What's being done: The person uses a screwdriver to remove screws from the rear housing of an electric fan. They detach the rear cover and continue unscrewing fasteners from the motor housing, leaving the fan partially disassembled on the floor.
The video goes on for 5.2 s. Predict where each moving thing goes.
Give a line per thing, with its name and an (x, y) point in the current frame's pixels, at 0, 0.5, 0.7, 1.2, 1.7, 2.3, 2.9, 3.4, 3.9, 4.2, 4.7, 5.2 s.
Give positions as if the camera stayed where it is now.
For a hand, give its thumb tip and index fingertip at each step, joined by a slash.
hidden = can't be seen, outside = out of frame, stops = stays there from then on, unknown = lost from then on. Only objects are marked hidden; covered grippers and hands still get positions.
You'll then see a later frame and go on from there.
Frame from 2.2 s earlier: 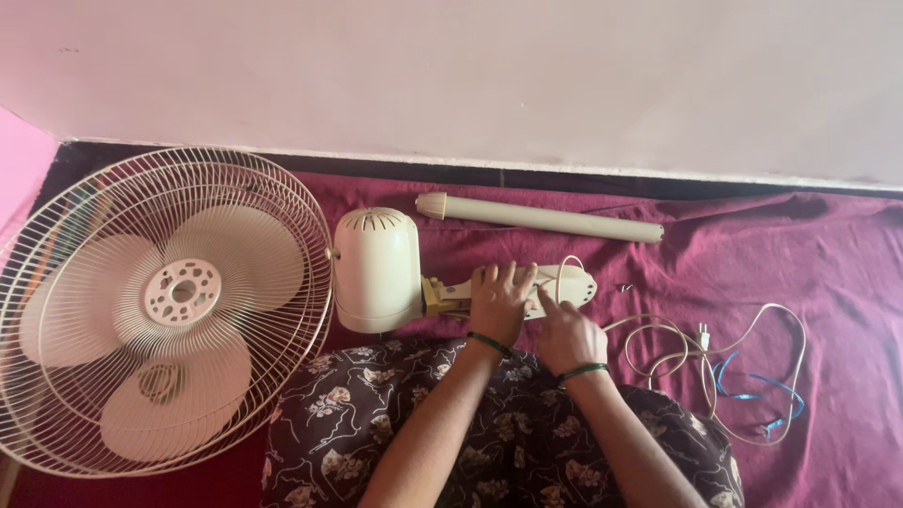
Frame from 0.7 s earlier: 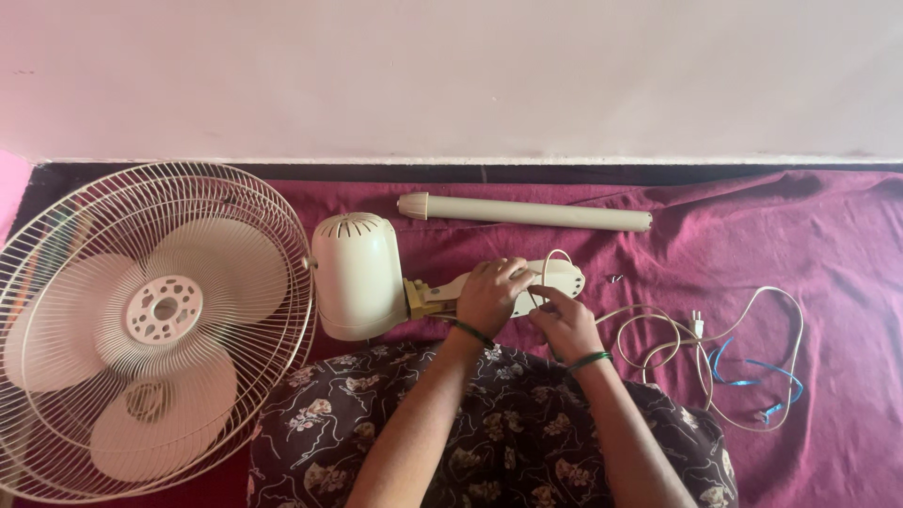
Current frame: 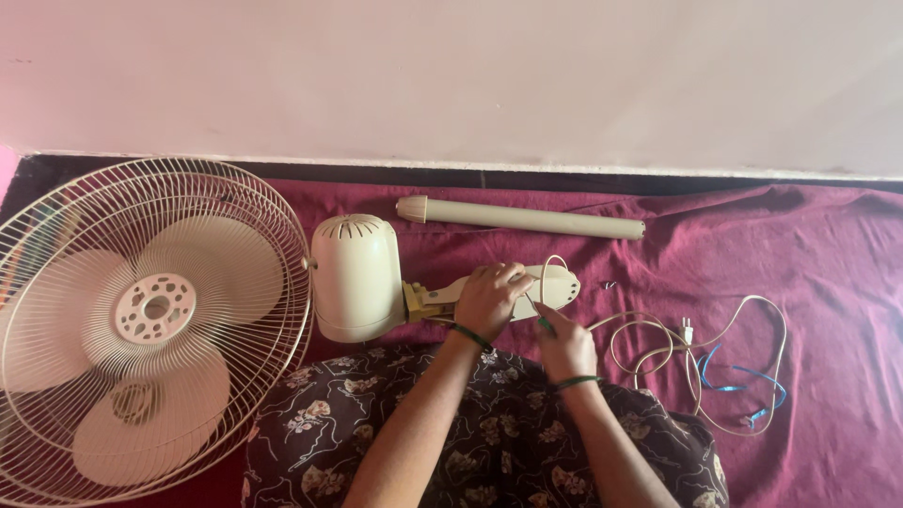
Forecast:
green-handled screwdriver: (543, 322) (546, 321) (542, 319) (544, 318) (544, 310) (544, 312) (546, 310) (542, 309) (546, 310) (555, 312) (557, 308) (561, 308)
right hand: (538, 324)/(537, 305) (551, 317)/(539, 305) (544, 323)/(535, 304) (544, 323)/(540, 300) (551, 324)/(538, 314) (547, 318)/(541, 304) (551, 315)/(555, 292) (555, 318)/(541, 314) (550, 315)/(544, 302) (550, 316)/(551, 302) (555, 313)/(557, 300) (559, 310)/(561, 298)

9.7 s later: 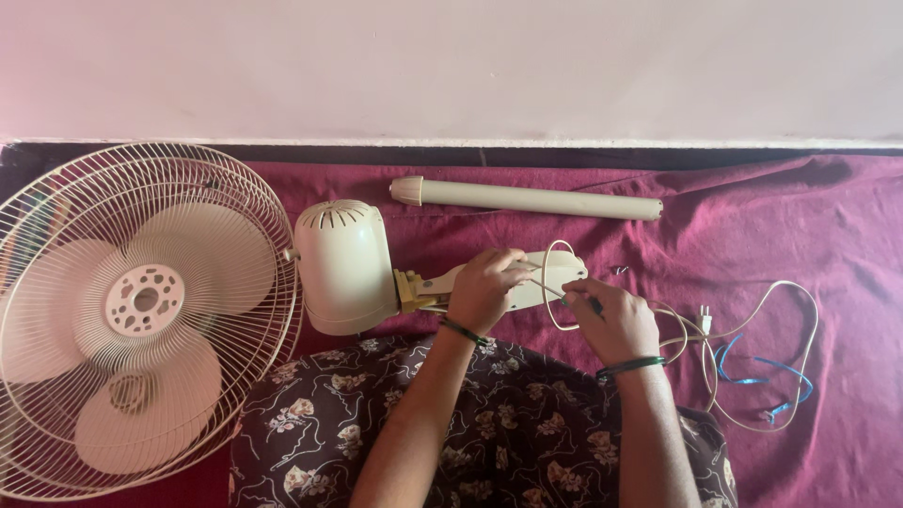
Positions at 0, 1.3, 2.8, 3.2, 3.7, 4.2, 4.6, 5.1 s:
green-handled screwdriver: (571, 298) (567, 299) (563, 298) (565, 299) (675, 275) (696, 267) (684, 259) (632, 269)
cream fan motor and housing assembly: (404, 282) (405, 281) (404, 278) (406, 278) (423, 250) (431, 249) stops
left hand: (519, 273)/(525, 276) (521, 272)/(522, 278) (522, 277)/(522, 272) (525, 275)/(524, 266) (521, 262)/(514, 257) (613, 274)/(612, 274) (613, 273)/(620, 269) (518, 304)/(519, 296)
right hand: (568, 297)/(569, 285) (567, 297)/(567, 288) (562, 296)/(561, 287) (566, 296)/(565, 287) (688, 278)/(680, 261) (711, 271)/(703, 255) (699, 261)/(696, 248) (631, 276)/(633, 259)

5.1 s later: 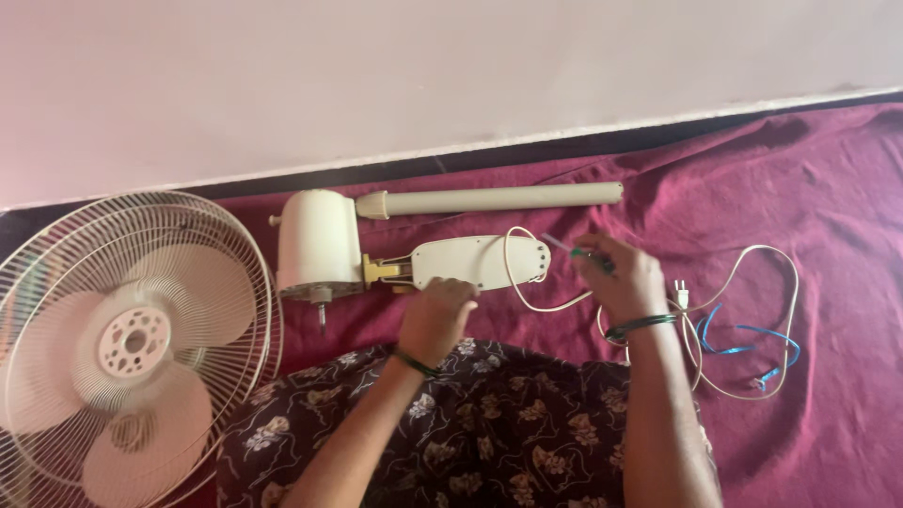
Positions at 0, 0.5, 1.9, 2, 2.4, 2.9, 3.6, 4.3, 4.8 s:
green-handled screwdriver: (577, 251) (505, 292) (501, 295) (502, 295) (495, 304) (508, 306) (489, 304) (512, 313) (487, 308)
cream fan motor and housing assembly: (380, 260) (367, 260) (365, 263) (366, 263) (364, 269) stops
left hand: (478, 300)/(478, 292) (468, 289)/(465, 277) (469, 295)/(445, 238) (469, 298)/(445, 237) (465, 298)/(449, 240) (462, 299)/(450, 243) (464, 280)/(477, 260) (479, 286)/(484, 289) (477, 288)/(479, 293)
right hand: (576, 258)/(577, 241) (502, 296)/(508, 289) (498, 300)/(497, 289) (500, 301)/(496, 290) (504, 320)/(489, 307) (510, 306)/(507, 300) (495, 325)/(491, 305) (514, 306)/(508, 297) (497, 329)/(483, 306)

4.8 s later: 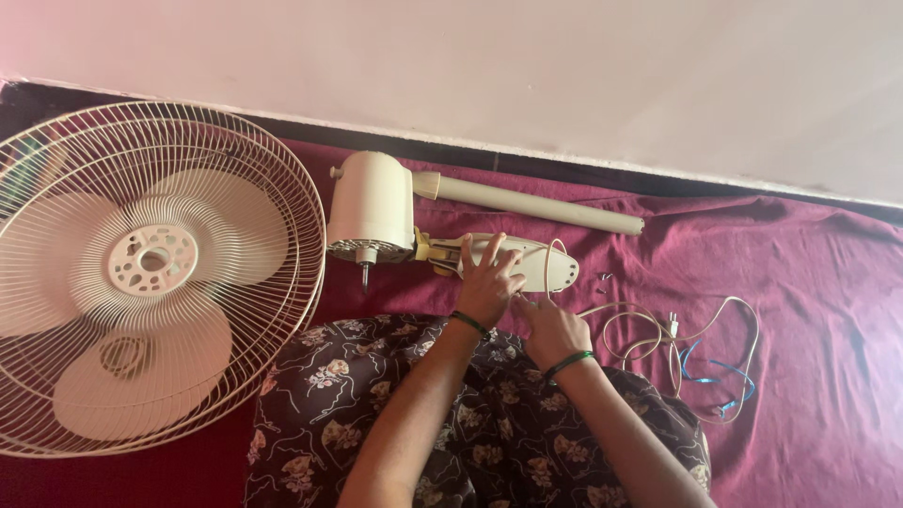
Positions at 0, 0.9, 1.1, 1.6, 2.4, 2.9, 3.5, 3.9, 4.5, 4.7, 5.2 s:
right hand: (532, 322)/(520, 298) (541, 314)/(544, 297) (543, 305)/(532, 299) (546, 306)/(539, 299) (545, 306)/(534, 296) (550, 300)/(538, 295) (549, 305)/(535, 298) (546, 301)/(542, 296) (550, 300)/(546, 296) (557, 305)/(543, 298) (547, 292)/(544, 295)

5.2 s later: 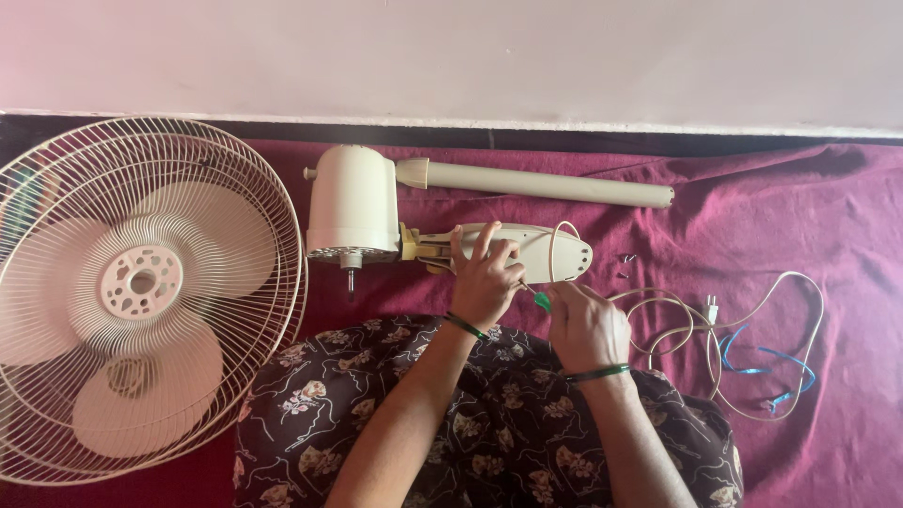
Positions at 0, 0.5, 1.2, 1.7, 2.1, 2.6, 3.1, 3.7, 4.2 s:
left hand: (523, 281)/(517, 279) (524, 285)/(517, 277) (523, 285)/(516, 277) (522, 283)/(516, 277) (519, 276)/(515, 280) (523, 268)/(532, 273) (588, 366)/(625, 394) (505, 282)/(528, 264) (499, 271)/(519, 249)
right hand: (551, 287)/(550, 289) (553, 295)/(545, 288) (549, 296)/(535, 288) (545, 295)/(533, 289) (544, 305)/(520, 293) (545, 299)/(531, 289) (544, 295)/(534, 284) (544, 291)/(544, 272) (548, 301)/(542, 291)

